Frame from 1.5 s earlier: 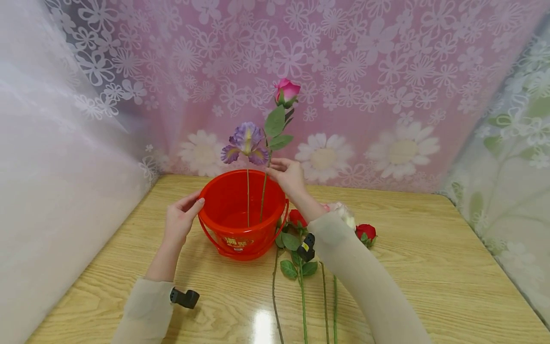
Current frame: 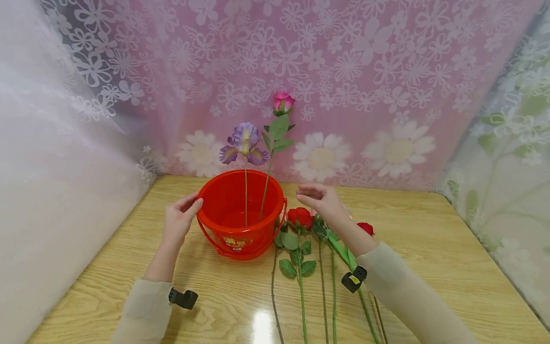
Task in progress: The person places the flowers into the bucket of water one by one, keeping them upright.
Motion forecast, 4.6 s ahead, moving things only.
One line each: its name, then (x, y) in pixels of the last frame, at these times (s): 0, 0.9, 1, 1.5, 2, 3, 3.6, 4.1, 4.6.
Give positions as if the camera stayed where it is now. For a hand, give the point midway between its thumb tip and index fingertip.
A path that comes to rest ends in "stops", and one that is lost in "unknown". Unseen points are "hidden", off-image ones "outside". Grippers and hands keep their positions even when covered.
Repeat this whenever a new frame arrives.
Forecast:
right hand: (303, 191) (341, 217) (344, 219) (358, 231) (369, 241) (375, 259) (376, 268) (374, 272) (372, 274)

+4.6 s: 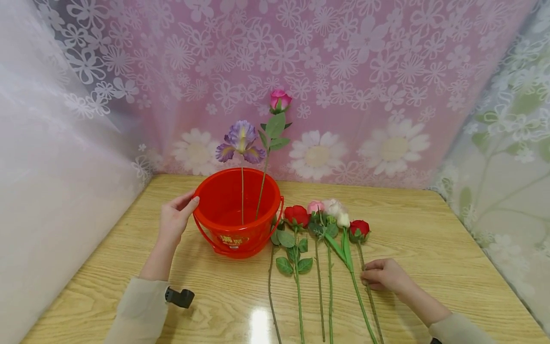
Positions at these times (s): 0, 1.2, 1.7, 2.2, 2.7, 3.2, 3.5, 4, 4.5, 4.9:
red rose with bare stem: (366, 276) (371, 269) (376, 261) (370, 253) (355, 236) (336, 221) (323, 211) (309, 195) (305, 179) (306, 152)
right hand: (368, 270) (371, 262) (376, 244) (370, 229) (357, 214) (338, 204) (326, 195) (314, 181) (309, 169) (308, 153)

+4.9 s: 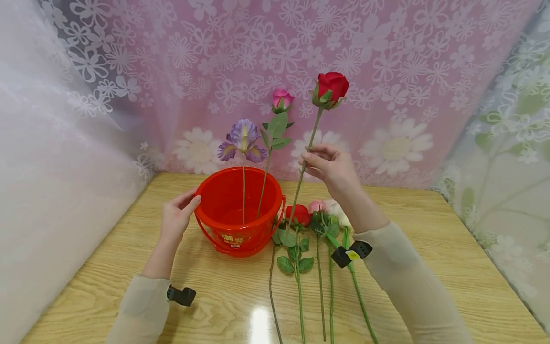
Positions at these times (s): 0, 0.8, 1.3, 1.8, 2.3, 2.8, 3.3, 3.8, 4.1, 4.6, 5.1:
red rose with bare stem: (308, 151) (301, 132) (280, 147) (267, 160) (261, 167) (255, 171) (252, 172) stops
right hand: (310, 152) (300, 133) (282, 151) (270, 168) (263, 177) (259, 182) (257, 184) (260, 182) (264, 183) (275, 188) (291, 202)

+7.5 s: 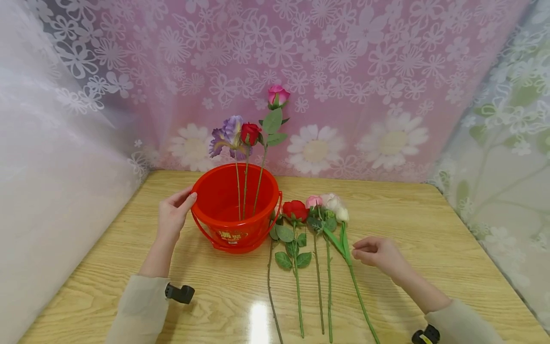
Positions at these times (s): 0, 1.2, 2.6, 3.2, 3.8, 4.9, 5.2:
white tulip: (351, 267) (351, 267) (353, 268) (360, 259) (355, 228) (324, 183) (320, 172)
right hand: (358, 248) (357, 273) (360, 276) (364, 261) (358, 235) (324, 198) (319, 187)

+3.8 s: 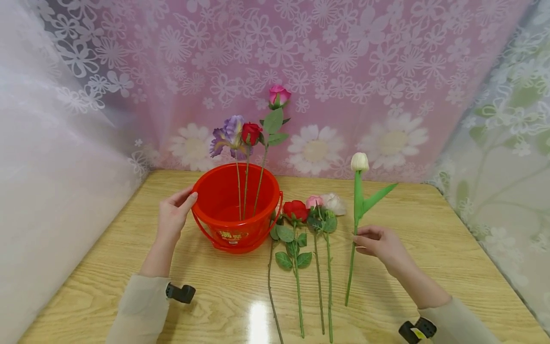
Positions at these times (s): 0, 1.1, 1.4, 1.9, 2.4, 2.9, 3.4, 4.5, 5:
white tulip: (356, 228) (325, 183) (321, 172) (316, 149) (310, 128) (296, 123) (280, 139) (240, 161) (236, 165)
right hand: (358, 235) (325, 198) (320, 187) (314, 167) (305, 146) (290, 142) (275, 155) (245, 187) (243, 192)

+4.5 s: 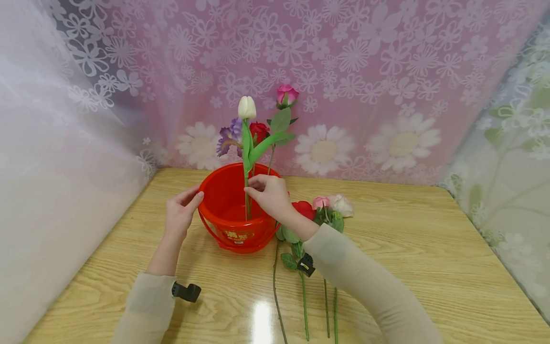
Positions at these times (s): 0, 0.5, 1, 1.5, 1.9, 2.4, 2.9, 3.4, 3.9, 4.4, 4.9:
white tulip: (247, 161) (242, 165) (232, 175) stops
right hand: (251, 188) (249, 192) (258, 194) (282, 193) (303, 197) (323, 210) (336, 225) (342, 242) (343, 257) (342, 262) (338, 263)

